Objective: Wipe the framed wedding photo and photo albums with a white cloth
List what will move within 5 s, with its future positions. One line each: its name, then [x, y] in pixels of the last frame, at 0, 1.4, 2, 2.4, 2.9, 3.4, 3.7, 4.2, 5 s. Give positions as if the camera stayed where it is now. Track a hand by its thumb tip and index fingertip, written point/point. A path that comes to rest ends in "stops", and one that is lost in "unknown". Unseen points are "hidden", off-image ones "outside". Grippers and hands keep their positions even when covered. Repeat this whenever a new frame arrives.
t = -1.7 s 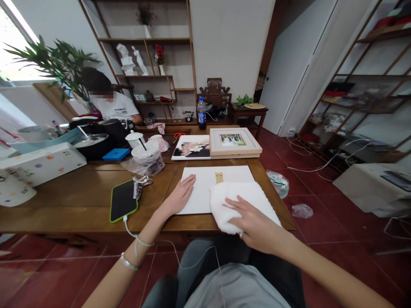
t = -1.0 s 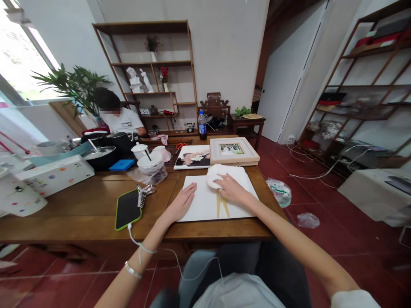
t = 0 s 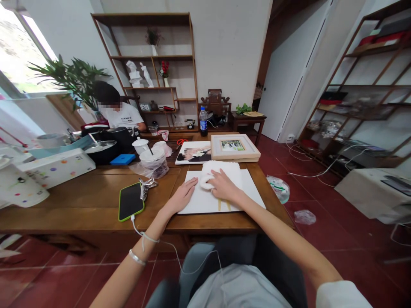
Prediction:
white cloth: [220, 174] [214, 207] [202, 171] [247, 175] [238, 173] [240, 179] [253, 206] [241, 171] [246, 184]
right hand: [214, 189]/[206, 185] [210, 232]/[199, 227] [195, 175]/[193, 174] [242, 177]/[238, 177] [237, 181]/[229, 178] [244, 195]/[234, 189] [267, 228]/[250, 225] [244, 183]/[234, 177] [251, 200]/[239, 192]

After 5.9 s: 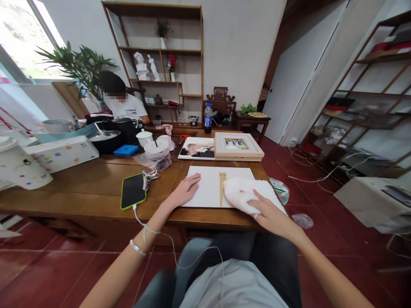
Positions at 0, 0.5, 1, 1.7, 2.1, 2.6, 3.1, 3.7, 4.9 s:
white cloth: [250, 194] [233, 166] [234, 198] [227, 175] [225, 192] [223, 169] [223, 196] [219, 178] [212, 198]
right hand: [258, 215]/[243, 208] [229, 174]/[221, 174] [239, 222]/[222, 217] [226, 190]/[215, 184] [233, 211]/[218, 206] [218, 182]/[209, 176] [221, 214]/[210, 210] [209, 194]/[204, 188] [213, 222]/[201, 219]

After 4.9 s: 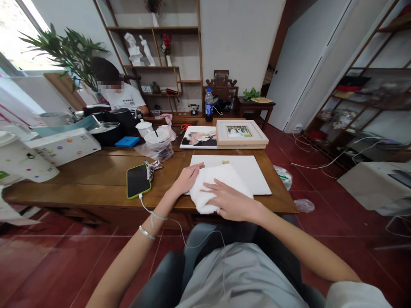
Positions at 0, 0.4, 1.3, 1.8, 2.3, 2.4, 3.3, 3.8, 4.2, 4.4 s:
white cloth: [216, 186] [227, 165] [258, 163] [256, 184] [244, 156] [246, 160] [243, 155] [254, 186] [244, 161] [237, 155]
right hand: [218, 208]/[206, 206] [228, 170]/[219, 168] [253, 161]/[249, 159] [259, 195]/[251, 194] [247, 166]/[239, 164] [251, 171]/[241, 168] [238, 164]/[229, 160] [261, 210]/[243, 206] [235, 167]/[229, 164] [230, 163]/[224, 161]

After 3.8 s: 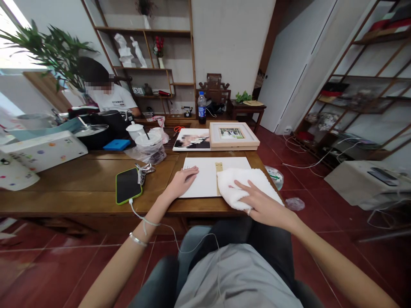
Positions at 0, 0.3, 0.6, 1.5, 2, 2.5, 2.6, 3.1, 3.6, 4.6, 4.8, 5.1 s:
white cloth: [245, 187] [235, 162] [229, 157] [226, 169] [224, 177] [221, 166] [219, 161] [219, 194] [219, 165] [226, 161] [209, 160] [212, 161]
left hand: [197, 176]/[201, 173] [197, 176]/[201, 172] [198, 176]/[200, 172] [198, 176]/[200, 173] [196, 175]/[201, 170] [196, 175]/[200, 171] [195, 174]/[200, 171] [194, 174]/[199, 169] [194, 172]/[197, 163] [197, 176]/[199, 171] stops
right hand: [252, 210]/[235, 207] [227, 169]/[221, 166] [222, 164]/[217, 163] unknown

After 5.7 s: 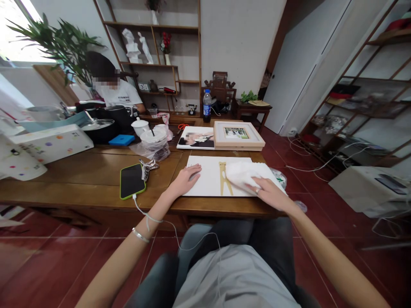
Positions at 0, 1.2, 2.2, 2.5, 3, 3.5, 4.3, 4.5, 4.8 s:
white cloth: [250, 177] [253, 186] [254, 190] [244, 165] [246, 185] [239, 161] [233, 179] [232, 164] [228, 161]
right hand: [252, 187]/[244, 182] [265, 207]/[245, 206] [265, 210]/[246, 208] [245, 178]/[233, 172] [249, 204]/[234, 199] [233, 171]/[223, 165] [241, 194]/[227, 192] [230, 171]/[220, 168] [226, 173]/[214, 168]

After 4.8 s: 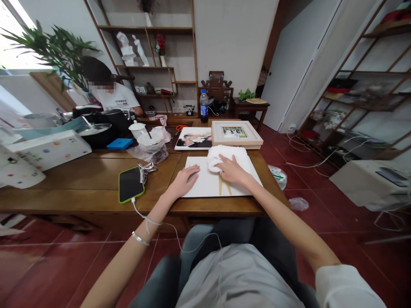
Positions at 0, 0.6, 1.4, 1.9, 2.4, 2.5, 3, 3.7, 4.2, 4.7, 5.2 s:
white cloth: [227, 160] [224, 178] [213, 185] [239, 162] [209, 158] [217, 157] [249, 163] [243, 158] [252, 188] [239, 160] [240, 182]
right hand: [225, 172]/[213, 168] [228, 195]/[214, 189] [222, 202]/[212, 207] [238, 171]/[236, 174] [206, 165]/[202, 166] [213, 163]/[209, 164] [249, 173]/[245, 173] [240, 166]/[235, 165] [263, 204]/[248, 200] [234, 164]/[230, 165] [244, 200]/[230, 198]

